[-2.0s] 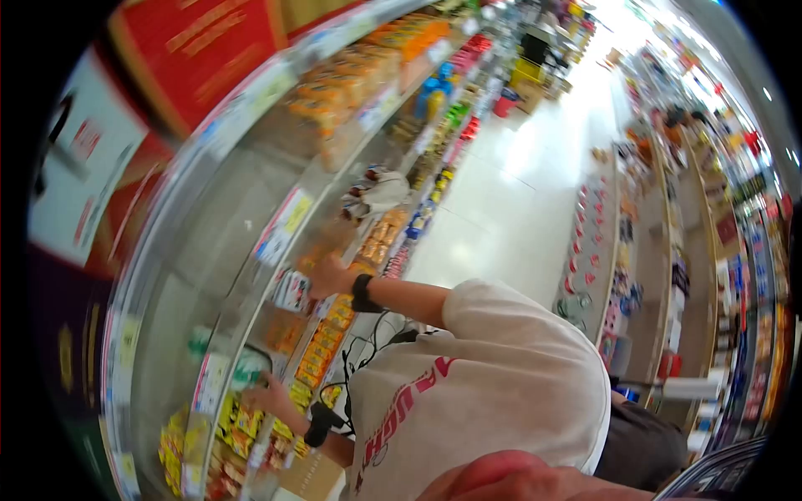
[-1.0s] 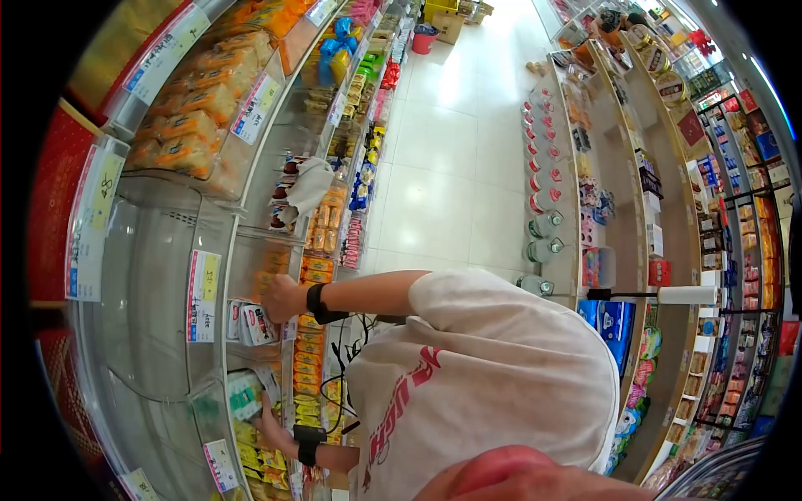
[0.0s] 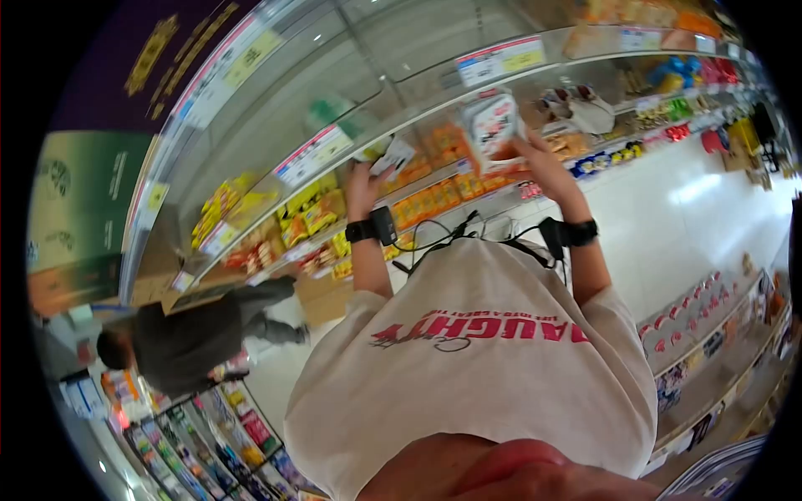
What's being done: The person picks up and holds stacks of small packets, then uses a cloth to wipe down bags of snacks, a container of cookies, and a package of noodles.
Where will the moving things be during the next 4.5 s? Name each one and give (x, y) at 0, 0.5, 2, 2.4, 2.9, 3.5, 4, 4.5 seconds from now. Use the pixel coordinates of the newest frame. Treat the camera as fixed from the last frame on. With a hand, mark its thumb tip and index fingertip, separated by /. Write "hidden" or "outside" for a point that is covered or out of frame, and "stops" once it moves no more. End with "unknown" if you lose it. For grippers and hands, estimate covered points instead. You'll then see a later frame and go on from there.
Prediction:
box of green and white packets: (353, 135) (358, 132) (396, 200) (397, 205) (386, 274) (315, 454) (310, 479) (272, 481)
orange box of red and white packets: (493, 129) (505, 137) (457, 174) (457, 178) (447, 201) (292, 375) (253, 388) (211, 396)
left hand: (379, 165)/(380, 159) (366, 171)/(362, 149) (399, 247)/(389, 218) (426, 259)/(416, 232) (433, 327)/(405, 296) (355, 463)/(338, 453) (327, 477)/(323, 475) (278, 475)/(279, 476)
right hand: (513, 137)/(504, 128) (529, 153)/(521, 140) (483, 216)/(471, 175) (493, 213)/(481, 173) (492, 233)/(466, 198) (319, 389)/(302, 378) (263, 398)/(255, 386) (215, 405)/(212, 396)

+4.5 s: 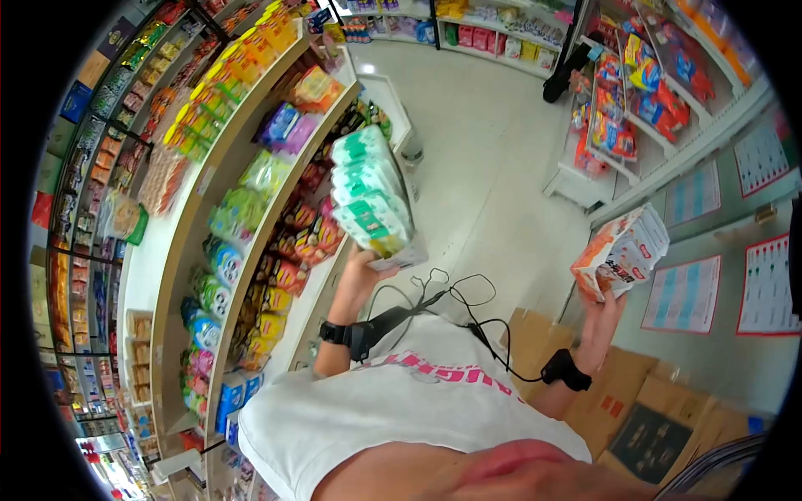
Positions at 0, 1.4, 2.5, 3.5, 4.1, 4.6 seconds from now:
box of green and white packets: (372, 195) outside (279, 3) (197, 72) (161, 134) (135, 194)
orange box of red and white packets: (622, 253) outside outside (199, 59) (156, 117) (132, 169)
left hand: (377, 255)/(375, 228) outside outside/(294, 2) (207, 64)/(207, 67) (170, 122)/(170, 127) (142, 182)/(142, 186)
right hand: (607, 283)/(621, 270) outside outside (206, 52)/(202, 57) (160, 110)/(158, 115) (136, 161)/(134, 166)

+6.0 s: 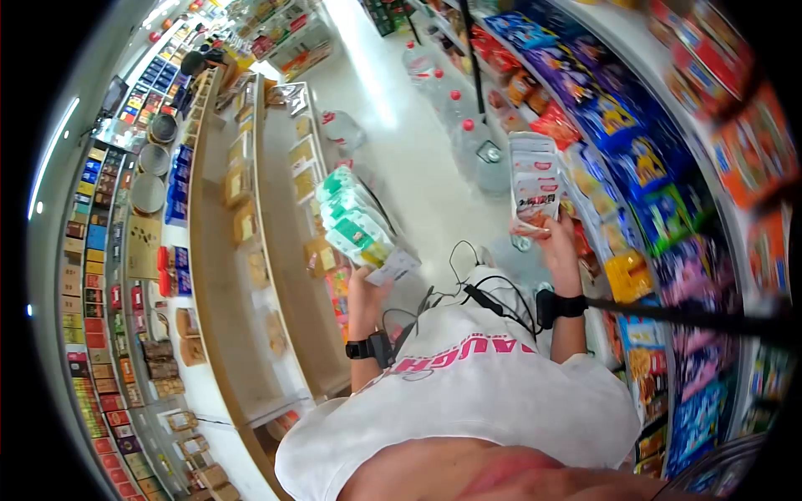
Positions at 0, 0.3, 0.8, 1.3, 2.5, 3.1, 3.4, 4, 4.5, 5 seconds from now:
box of green and white packets: (357, 222) (331, 134) (324, 68) (328, 38) (392, 44) (379, 65) (377, 69) (377, 74) stops
orange box of red and white packets: (535, 183) (481, 65) (421, 20) (410, 26) (431, 47) (467, 79) (470, 76) (483, 86) (489, 90) (491, 91)
left hand: (368, 268)/(373, 261) (345, 167)/(347, 164) (323, 88)/(328, 85) (322, 53)/(328, 54) (368, 45)/(385, 44) (358, 61)/(371, 63) (356, 64)/(369, 67) stops
right hand: (543, 219)/(544, 193) (495, 99)/(495, 88) (429, 41)/(432, 40) (418, 44)/(425, 41) (418, 65)/(426, 65) (460, 91)/(462, 92) (468, 84)/(468, 84) (482, 94)/(481, 92) (489, 96)/(490, 95) (490, 96)/(491, 96)

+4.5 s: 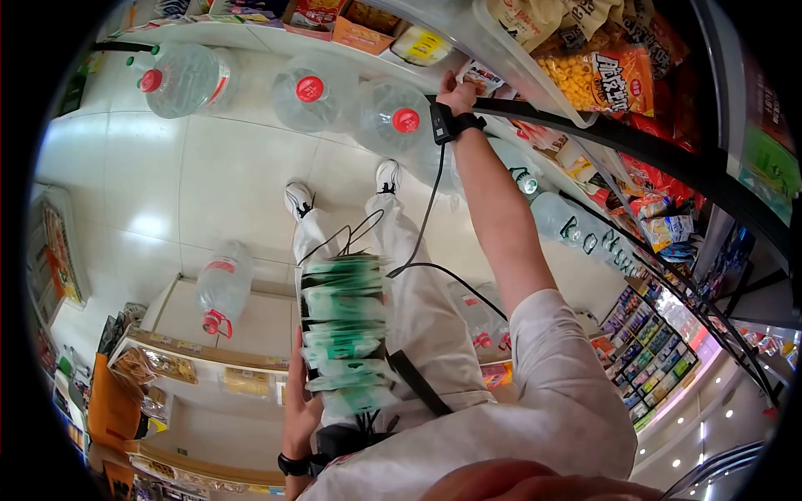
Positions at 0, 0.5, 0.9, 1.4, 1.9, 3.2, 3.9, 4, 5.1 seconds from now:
box of green and white packets: (346, 333) (345, 328) (343, 325) (326, 296) (417, 197) (462, 110) (463, 94) (464, 88) (465, 69)
orange box of red and white packets: (480, 79) (484, 81) (487, 82) (495, 90) stops
left hand: (318, 398)/(302, 342) (318, 389)/(300, 340) (322, 385)/(297, 344) (314, 371)/(288, 323) (374, 271)/(366, 206) (436, 143)/(427, 108) (440, 115)/(431, 90) (438, 111)/(430, 97) (543, 240)/(549, 204)
right hand: (467, 81)/(461, 75) (467, 80)/(456, 71) (479, 87)/(461, 80) (411, 145)/(396, 148) (434, 214)/(418, 208) (478, 141)/(456, 135) (482, 119)/(461, 110) (482, 113)/(461, 104) (448, 100)/(457, 82)

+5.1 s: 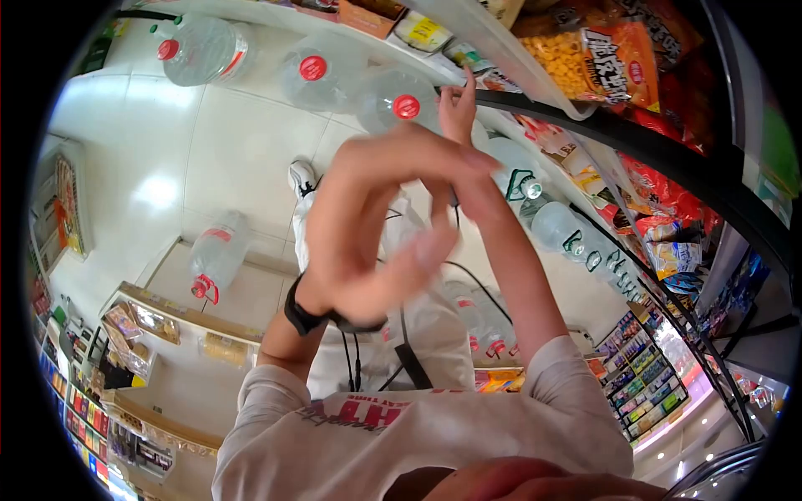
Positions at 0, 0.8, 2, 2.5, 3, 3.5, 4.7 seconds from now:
left hand: (449, 217)/(465, 172) outside unknown
right hand: (447, 88)/(459, 71) (433, 89)/(456, 72) (437, 107)/(470, 99) (477, 131)/(501, 112) (631, 291)/(641, 253) (606, 433)/(623, 400) (498, 331)/(497, 337)

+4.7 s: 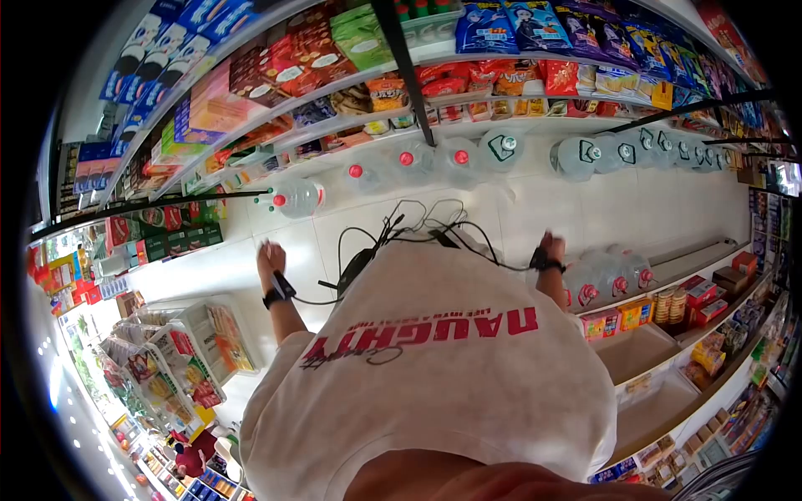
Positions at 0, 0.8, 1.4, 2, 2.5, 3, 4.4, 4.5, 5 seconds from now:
left hand: (263, 243)/(267, 244) (277, 245)/(282, 237) (298, 275)/(302, 271) (318, 265)/(323, 262) (350, 259)/(355, 254) (393, 204)/(398, 204) (521, 165)/(524, 168) (538, 161)/(540, 163) (540, 172)/(541, 175)
right hand: (544, 235)/(548, 240) (547, 249)/(544, 247) (534, 298)/(529, 296) (538, 309)/(531, 312) (548, 332)/(545, 329) (549, 327)/(544, 327) (615, 313)/(614, 308) (612, 314)/(611, 310) (623, 307)/(623, 303)

